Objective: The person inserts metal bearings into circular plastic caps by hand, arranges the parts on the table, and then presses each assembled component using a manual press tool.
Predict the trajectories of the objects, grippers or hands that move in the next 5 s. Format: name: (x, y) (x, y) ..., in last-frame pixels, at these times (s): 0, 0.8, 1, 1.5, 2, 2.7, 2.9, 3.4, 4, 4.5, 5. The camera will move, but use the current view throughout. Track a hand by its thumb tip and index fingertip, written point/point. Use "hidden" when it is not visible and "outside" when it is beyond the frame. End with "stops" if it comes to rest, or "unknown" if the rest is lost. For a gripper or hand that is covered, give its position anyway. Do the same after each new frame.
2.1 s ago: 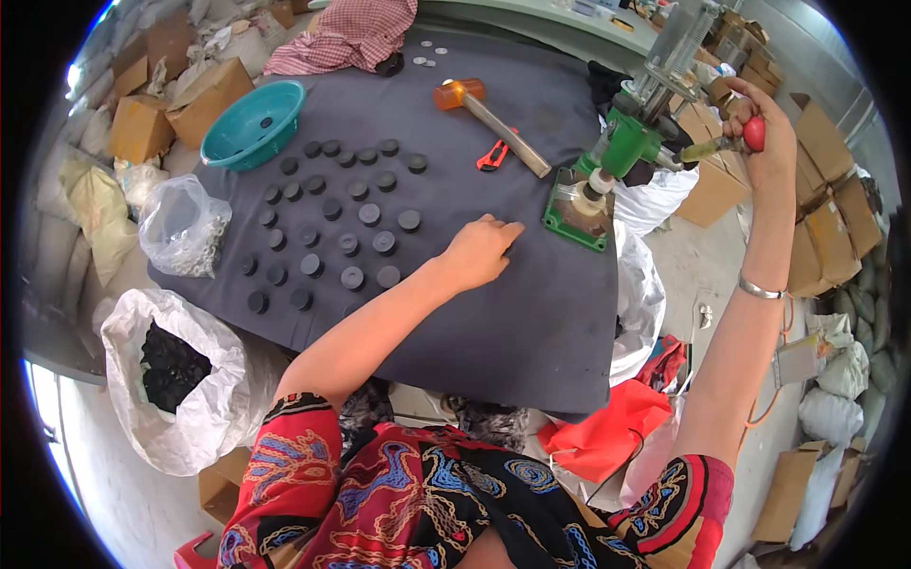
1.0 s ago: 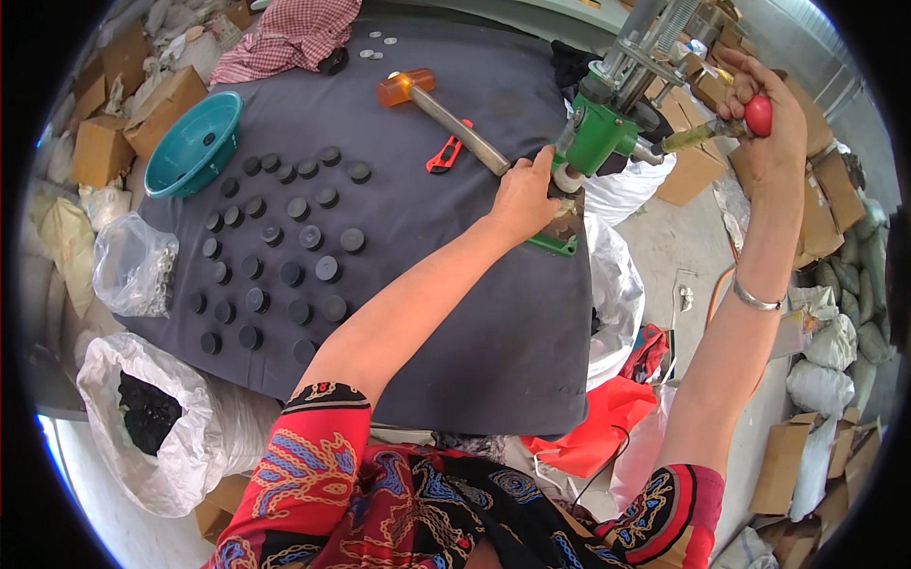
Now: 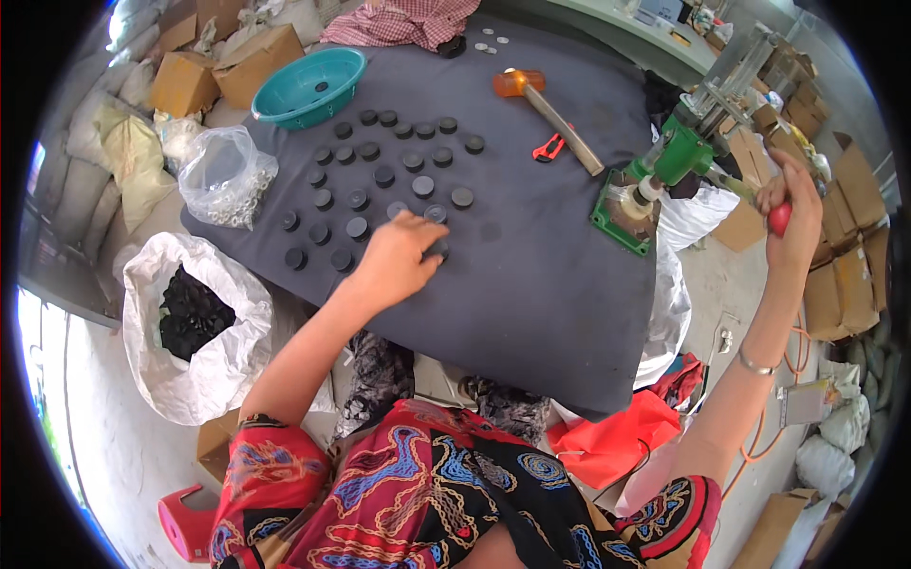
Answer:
black round plastic cap: (437, 248) (623, 198) (636, 200) (636, 197) hidden hidden hidden hidden hidden hidden hidden
black round plastic cap: (396, 279) (396, 279) (396, 279) (396, 279) (446, 264) (517, 242) (608, 199) (638, 199) hidden hidden hidden
left hand: (432, 253)/(443, 225) (616, 206)/(628, 163) (624, 202)/(636, 155) (640, 208)/(629, 155) (464, 236)/(468, 213) (515, 259)/(518, 212) (604, 213)/(607, 170) (636, 208)/(637, 164) (632, 220)/(633, 164) (625, 221)/(621, 170) (618, 206)/(610, 174)
right hand: (786, 167)/(770, 152) (799, 125)/(777, 115) (803, 128)/(781, 117) (783, 184)/(766, 169) (757, 212)/(748, 193) (794, 118)/(776, 111) (796, 120)/(776, 114) (799, 130)/(777, 121) (714, 256)/(708, 245) (791, 248)/(777, 211) (749, 201)/(742, 193)

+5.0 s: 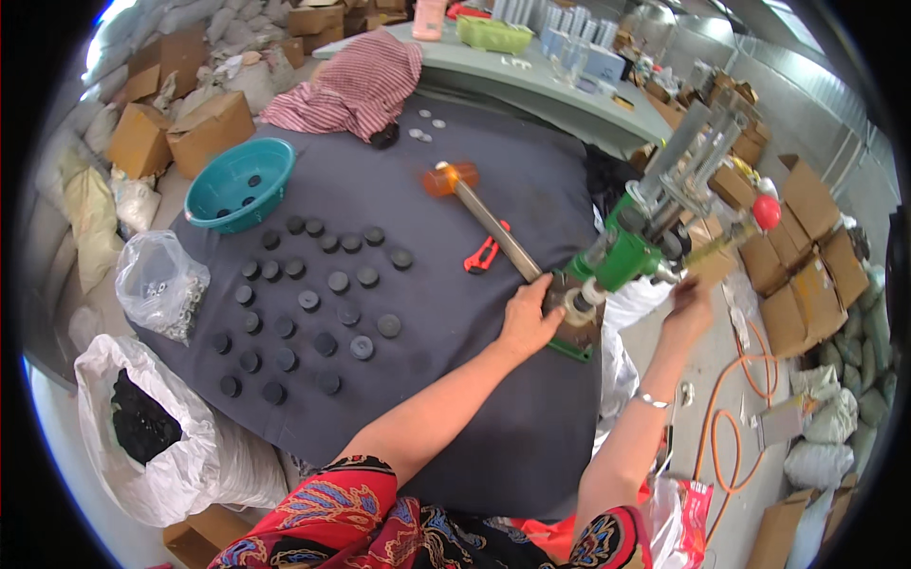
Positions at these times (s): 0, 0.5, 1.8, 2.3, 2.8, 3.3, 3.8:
green manual press with red-knobbed lever: (623, 257) (619, 257) (624, 265) (605, 249) (605, 249) (607, 270) (605, 274)
black round plastic cap: (273, 393) (273, 393) (273, 393) (272, 391) (270, 389) (524, 337) (558, 316)
left hand: (556, 308)/(546, 274) (548, 308)/(544, 280) (535, 295)/(534, 292) (313, 389)/(302, 366) (282, 397)/(268, 377) (522, 351)/(523, 307) (556, 328)/(557, 284)
right hand: (698, 275)/(690, 267) (582, 232)/(588, 226) (576, 233)/(577, 243) (608, 278)/(611, 264) (753, 288)/(741, 276) (777, 165)/(746, 162) (774, 193)/(747, 182)

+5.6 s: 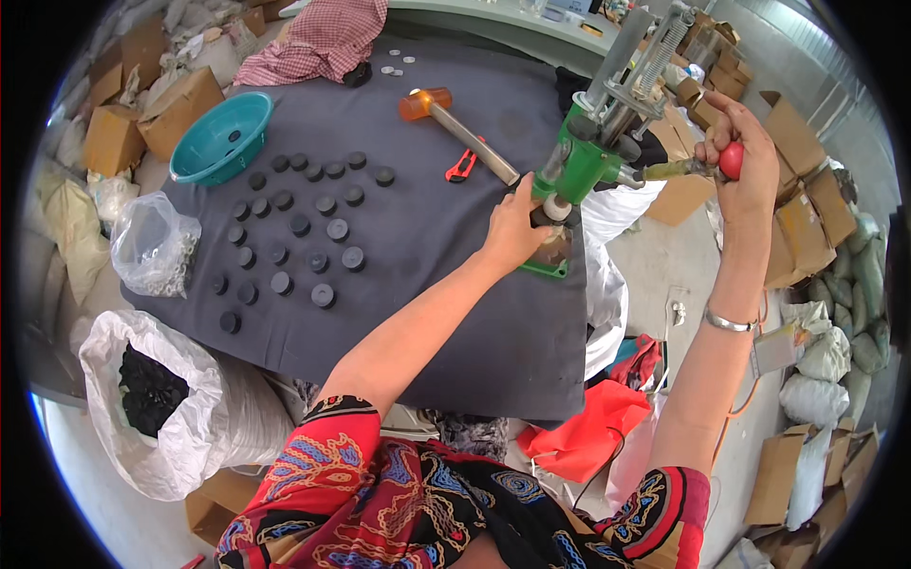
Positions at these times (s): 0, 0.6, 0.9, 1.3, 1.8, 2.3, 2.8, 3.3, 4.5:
black round plastic cap: (353, 257) (353, 257) (353, 257) (362, 257) (526, 220) (544, 217) hidden hidden hidden
black round plastic cap: (323, 294) (323, 294) (323, 294) (323, 294) (323, 294) (323, 294) (323, 294) (327, 295) (543, 216)
left hand: (546, 231)/(531, 173) (546, 234)/(525, 177) (466, 247)/(470, 211) (361, 270)/(363, 247) (521, 229)/(525, 183) (550, 229)/(535, 175) (533, 233)/(523, 182) (335, 300)/(335, 273) (553, 229)/(531, 169)
right hand: (732, 109)/(706, 96) (691, 238)/(674, 216) (664, 273)/(653, 253) (726, 132)/(702, 115) (729, 110)/(703, 96) (733, 113)/(705, 99) (646, 283)/(637, 266) (722, 154)/(700, 131) (733, 152)/(706, 131)

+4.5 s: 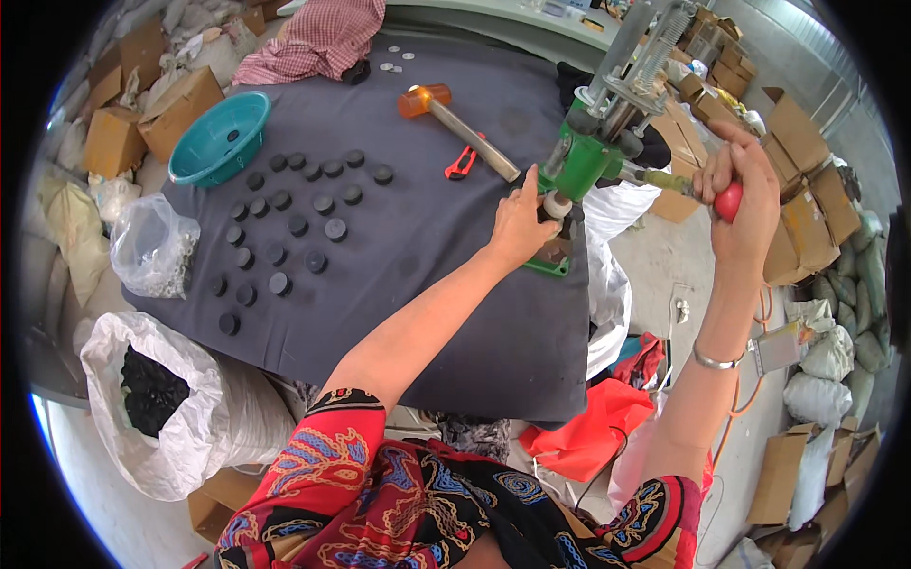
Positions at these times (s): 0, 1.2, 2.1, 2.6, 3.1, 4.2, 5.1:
black round plastic cap: (316, 262) (361, 250) (547, 213) hidden hidden hidden hidden
black round plastic cap: (279, 283) (279, 283) (279, 283) (279, 283) hidden (546, 210) hidden
left hand: (554, 226)/(531, 166) (372, 262)/(368, 230) (553, 227)/(539, 178) (414, 250)/(413, 223) (303, 289)/(296, 264) (556, 223)/(531, 168) (272, 286)/(260, 265)
right hand: (738, 147)/(710, 126) (729, 128)/(704, 107) (732, 165)/(707, 141) (686, 250)/(672, 227) (734, 123)/(711, 101) (734, 122)/(709, 100) (713, 165)/(694, 146)

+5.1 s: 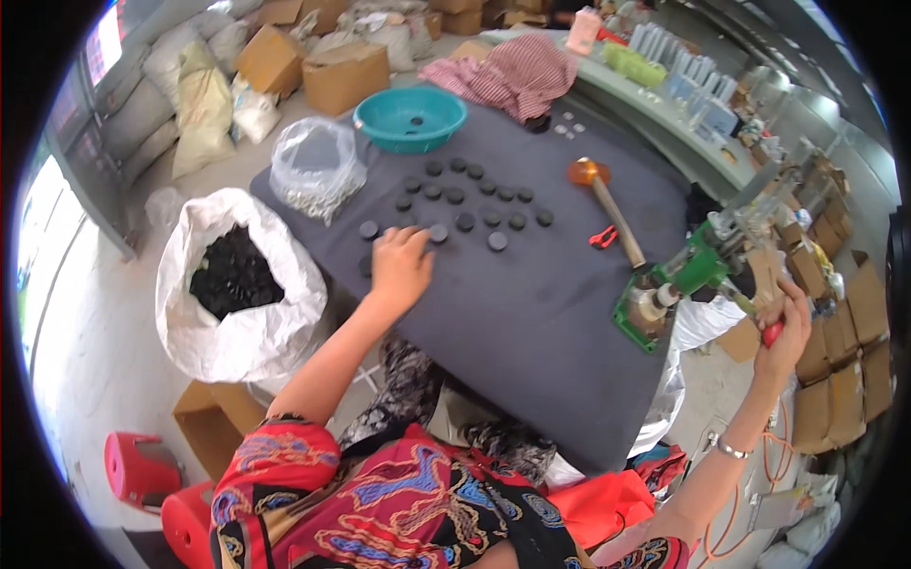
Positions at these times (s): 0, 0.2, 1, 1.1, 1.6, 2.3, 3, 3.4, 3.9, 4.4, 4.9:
green manual press with red-knobbed lever: (699, 265) (705, 272) (707, 273) (706, 272) (708, 273) (707, 282) (708, 279) (708, 277) (709, 275) (707, 271) (704, 269)
black round plastic cap: hidden hidden (613, 292) (640, 300) (660, 300) hidden hidden hidden hidden hidden hidden
black round plastic cap: (366, 266) (366, 266) (366, 266) (366, 266) (366, 266) (366, 266) (388, 266) (397, 262) (640, 291) (657, 302) hidden
left hand: (434, 257)/(434, 235) (412, 263)/(413, 246) (603, 304)/(619, 263) (630, 310)/(646, 270) (656, 315)/(662, 267) (548, 291)/(561, 260) (389, 277)/(384, 256) (406, 274)/(401, 251) (631, 302)/(644, 273) (654, 313)/(662, 277) (653, 315)/(656, 268)
right hand: (787, 302)/(779, 285) (797, 291)/(788, 274) (806, 277)/(795, 259) (806, 277)/(795, 259) (806, 282)/(795, 262) (761, 361)/(753, 351) unknown

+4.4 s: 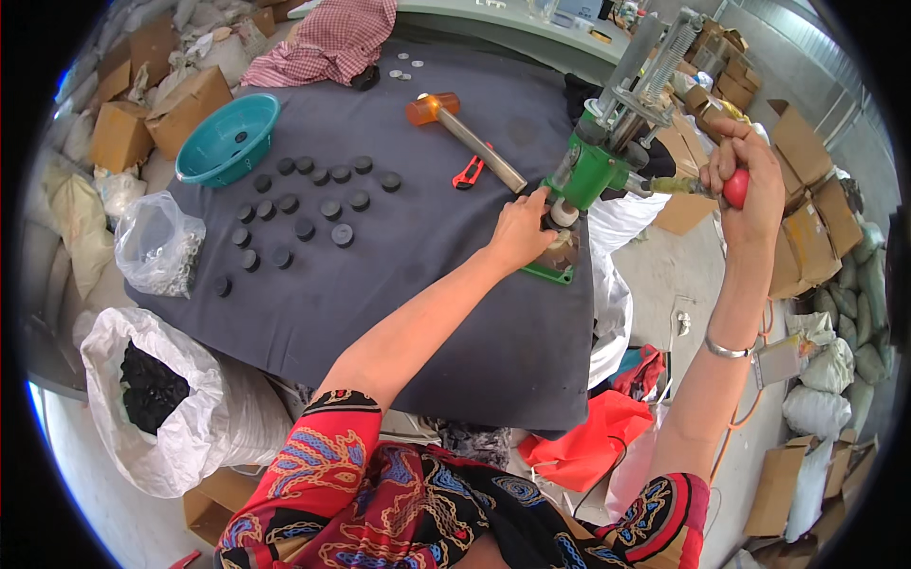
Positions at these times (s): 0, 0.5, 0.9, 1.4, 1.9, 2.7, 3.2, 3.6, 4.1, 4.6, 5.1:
black round plastic cap: (342, 235) (342, 235) (342, 235) (381, 226) (552, 222) hidden hidden hidden hidden hidden hidden
black round plastic cap: (282, 257) (282, 257) (282, 257) (282, 257) (282, 257) (282, 257) (393, 238) (501, 224) (553, 220) hidden hidden
left hand: (552, 233)/(546, 190) (550, 237)/(534, 183) (403, 232)/(399, 209) (393, 237)/(385, 211) (549, 235)/(547, 195) (465, 245)/(462, 203) (300, 262)/(292, 243) (499, 237)/(495, 188) (560, 232)/(545, 177) (534, 240)/(527, 187) (230, 284)/(214, 266)
right hand: (737, 141)/(713, 124) (670, 281)/(656, 265) (696, 248)/(679, 235) (736, 148)/(714, 130) (741, 154)/(716, 135) (673, 274)/(661, 263) (736, 156)/(716, 141) (737, 153)/(714, 134) (739, 157)/(714, 137) (648, 289)/(637, 274) (722, 165)/(702, 152)

